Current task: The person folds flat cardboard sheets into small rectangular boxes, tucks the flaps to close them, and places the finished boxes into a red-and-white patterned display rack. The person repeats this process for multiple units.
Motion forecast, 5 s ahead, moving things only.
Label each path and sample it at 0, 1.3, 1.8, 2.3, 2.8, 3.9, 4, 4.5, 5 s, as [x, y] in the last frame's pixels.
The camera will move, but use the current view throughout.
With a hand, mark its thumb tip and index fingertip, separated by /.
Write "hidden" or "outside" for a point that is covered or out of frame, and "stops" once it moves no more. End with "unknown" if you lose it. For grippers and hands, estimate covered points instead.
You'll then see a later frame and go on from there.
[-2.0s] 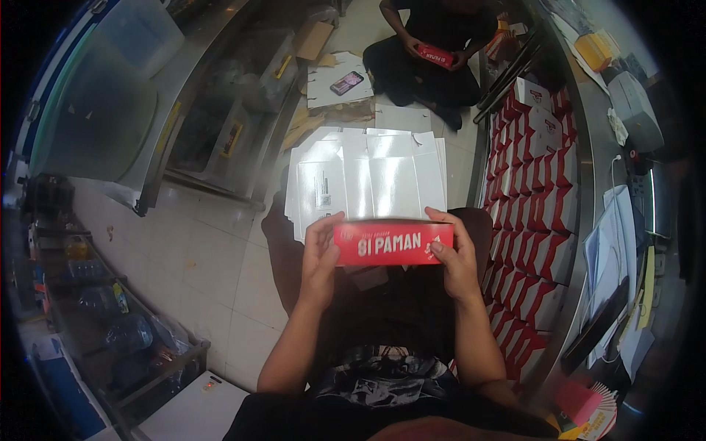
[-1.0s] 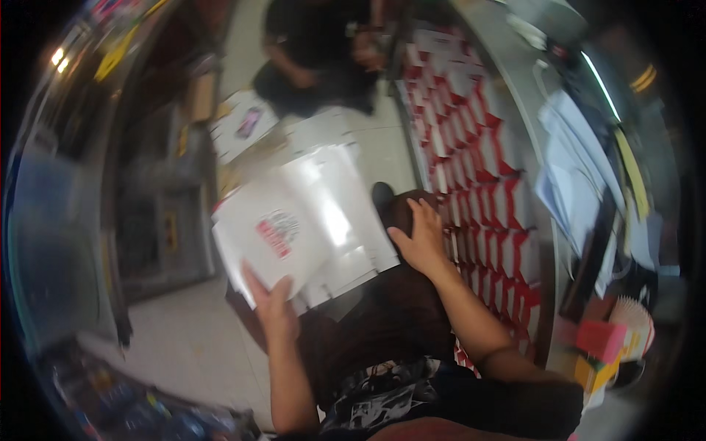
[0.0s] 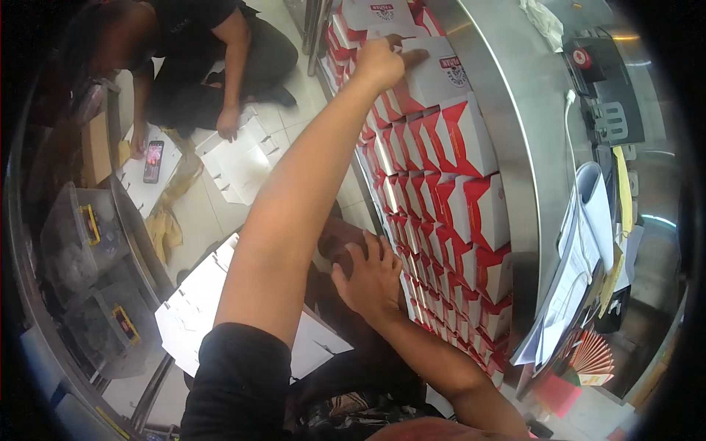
red-and-white cardboard box: [435, 73] [429, 92] stops
red-and-white cardboard box: [215, 309] [228, 314] [225, 321] [227, 336] outside outside outside outside outside
left hand: [425, 54]/[398, 42] [195, 264]/[166, 245] [225, 363]/[195, 362] [224, 369]/[203, 367] [200, 431]/[189, 430] outside outside outside/[215, 426] outside/[213, 422]
right hand: [339, 268]/[353, 245] [333, 212]/[340, 208] [281, 268]/[285, 238] [297, 297]/[282, 266] [257, 414]/[228, 405] outside outside outside outside

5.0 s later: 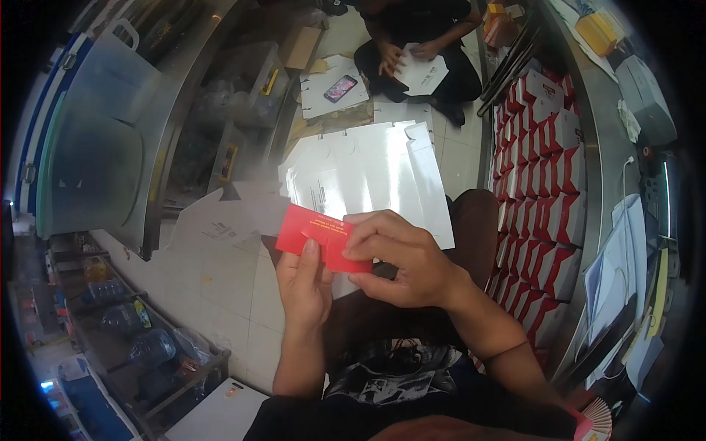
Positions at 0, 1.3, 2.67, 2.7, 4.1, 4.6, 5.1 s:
red-and-white cardboard box: [318, 238] [432, 240] [397, 248] [400, 252] [301, 255] [319, 243] [324, 218]
left hand: [304, 242]/[313, 220] [405, 307]/[396, 238] [328, 262]/[339, 242] [329, 263]/[341, 244] [301, 256]/[295, 238] [310, 245]/[321, 226] [336, 236]/[332, 212]
right hand: [359, 279]/[355, 260] [481, 219]/[495, 200] [486, 185]/[451, 188] [480, 189]/[443, 196] [339, 275]/[330, 230] [363, 273]/[352, 252] [356, 257]/[355, 237]

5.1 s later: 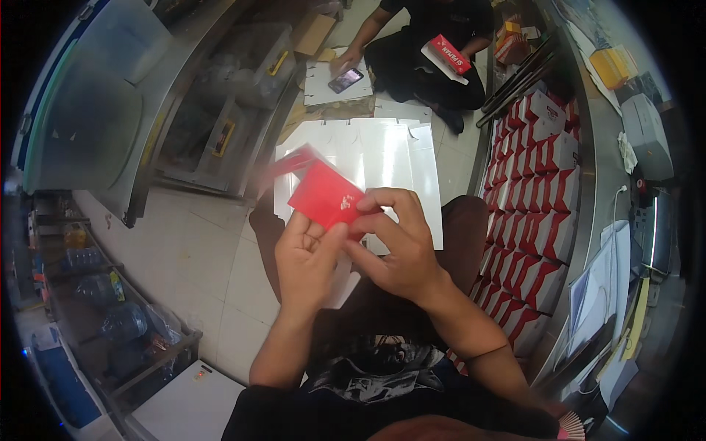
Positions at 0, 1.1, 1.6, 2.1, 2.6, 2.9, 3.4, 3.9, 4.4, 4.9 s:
red-and-white cardboard box: [325, 201] [344, 196] [359, 207] [352, 197] [358, 218] [387, 269] [370, 248] [373, 247] [378, 282] [374, 241]
left hand: [336, 220]/[334, 195] [321, 239]/[291, 214] [324, 238]/[317, 216] [326, 237]/[309, 211] [321, 243]/[310, 214] [330, 251]/[346, 237] [310, 234]/[326, 232] [271, 233]/[296, 212] [342, 250]/[347, 239] [309, 256]/[316, 209]
right hand: [352, 244]/[355, 224] [351, 255]/[356, 240] [349, 267]/[353, 252] [355, 242]/[359, 215] [410, 206]/[435, 166] [434, 206]/[437, 178] [447, 219]/[434, 190] [451, 201]/[430, 188] [396, 247]/[385, 242] [413, 218]/[416, 192]

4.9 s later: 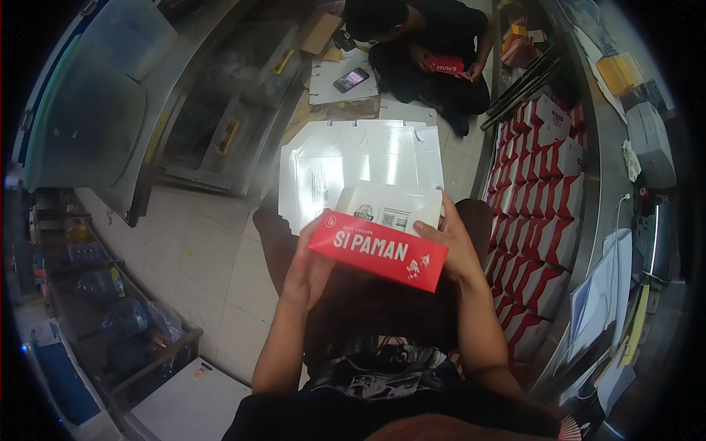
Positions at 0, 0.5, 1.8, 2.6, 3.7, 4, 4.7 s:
red-and-white cardboard box: [379, 245] [365, 228] [386, 233] [380, 232] [382, 227] [386, 227] [382, 246]
left hand: [315, 259]/[322, 212] [327, 236]/[336, 223] [332, 246]/[319, 207] [325, 244]/[322, 205] [314, 224]/[318, 200] [314, 236]/[333, 214] [347, 250]/[346, 228]
right hand: [418, 222]/[421, 196] [434, 225]/[433, 190] [426, 215]/[417, 200] [414, 219]/[411, 202] [418, 233]/[420, 194] [424, 256]/[428, 202] [414, 253]/[412, 216]

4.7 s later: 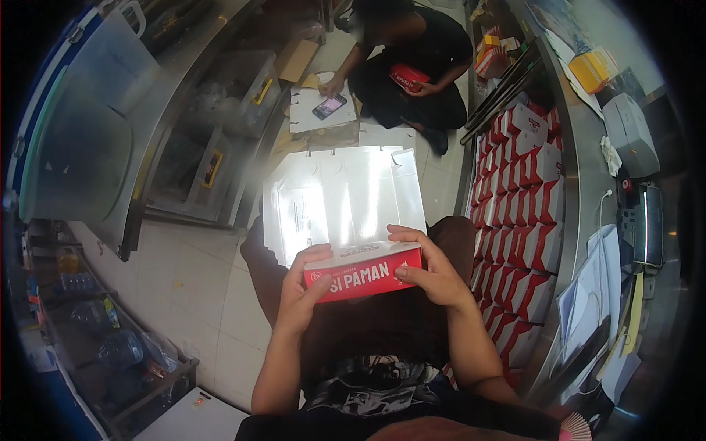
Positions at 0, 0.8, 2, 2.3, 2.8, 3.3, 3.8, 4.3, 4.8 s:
red-and-white cardboard box: [362, 272] [375, 223] [537, 132] [541, 149] [539, 134] stops
red-and-white cardboard box: [342, 201] [342, 201] [342, 201] [342, 201] [342, 201] [342, 201] [342, 201] [348, 215] [355, 213]
left hand: [331, 277]/[329, 257] [359, 280]/[353, 239] [521, 118]/[515, 114] [533, 142]/[525, 133] [480, 138]/[476, 129] [344, 191]/[337, 163] [330, 201]/[312, 171] [297, 258]/[280, 246] [340, 258]/[309, 221]
right hand: [396, 275]/[392, 240] [391, 260]/[420, 228] [432, 230]/[453, 219] [433, 232]/[454, 221] [445, 228]/[462, 222] [444, 228]/[464, 218] [450, 228]/[467, 218] [419, 221]/[433, 205] [390, 244]/[415, 209]

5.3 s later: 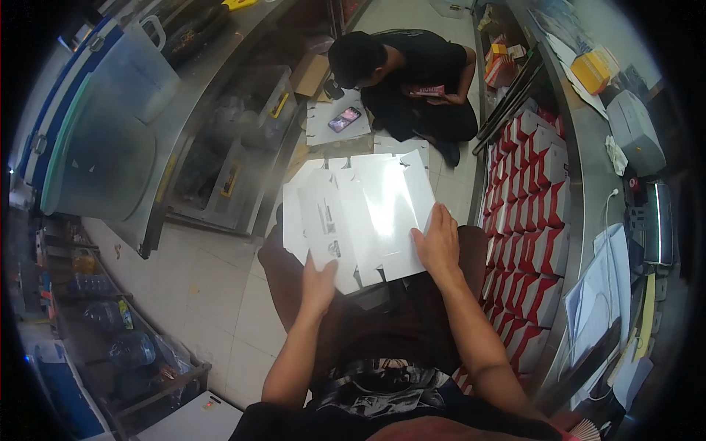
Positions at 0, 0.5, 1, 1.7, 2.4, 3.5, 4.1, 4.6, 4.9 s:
red-and-white cardboard box: [366, 223] [351, 225] [358, 219] [327, 241] [297, 247] [300, 207] [301, 207] [358, 228] [390, 216]
left hand: [336, 262]/[324, 243] [312, 260]/[308, 249] [283, 267]/[276, 259] [249, 266]/[265, 239] [283, 240]/[299, 225] [289, 206]/[303, 198] [303, 211]/[307, 199] [326, 282]/[335, 238] [346, 272]/[344, 215]
right hand: [414, 232]/[437, 204] [400, 224]/[414, 200] [410, 199]/[409, 180] [364, 273]/[339, 261] [337, 284]/[315, 263] [345, 264]/[358, 251] [339, 260]/[349, 241] [382, 251]/[383, 212] [441, 193]/[457, 177]

